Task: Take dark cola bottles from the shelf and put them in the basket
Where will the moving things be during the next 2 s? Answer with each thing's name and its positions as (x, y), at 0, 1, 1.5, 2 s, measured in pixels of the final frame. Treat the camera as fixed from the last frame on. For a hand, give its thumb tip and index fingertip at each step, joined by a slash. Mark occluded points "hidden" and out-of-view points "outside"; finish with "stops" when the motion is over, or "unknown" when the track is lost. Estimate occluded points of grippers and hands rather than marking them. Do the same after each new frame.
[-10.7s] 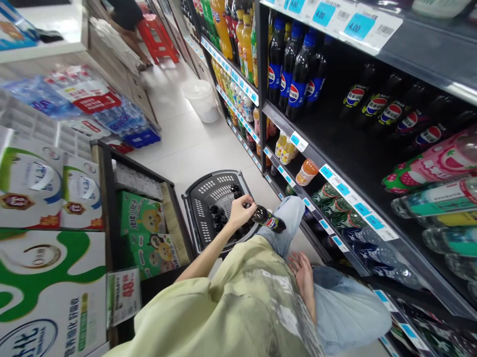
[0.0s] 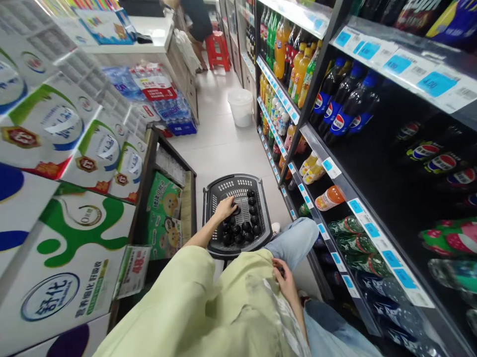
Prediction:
small dark cola bottle with yellow-green label: (233, 216) (234, 226) (236, 226) hidden
left hand: (235, 205)/(234, 205) (235, 221)/(238, 218) (237, 221)/(239, 216) (255, 225)/(258, 220)
right hand: (274, 267)/(271, 261) (275, 260)/(272, 263) stops

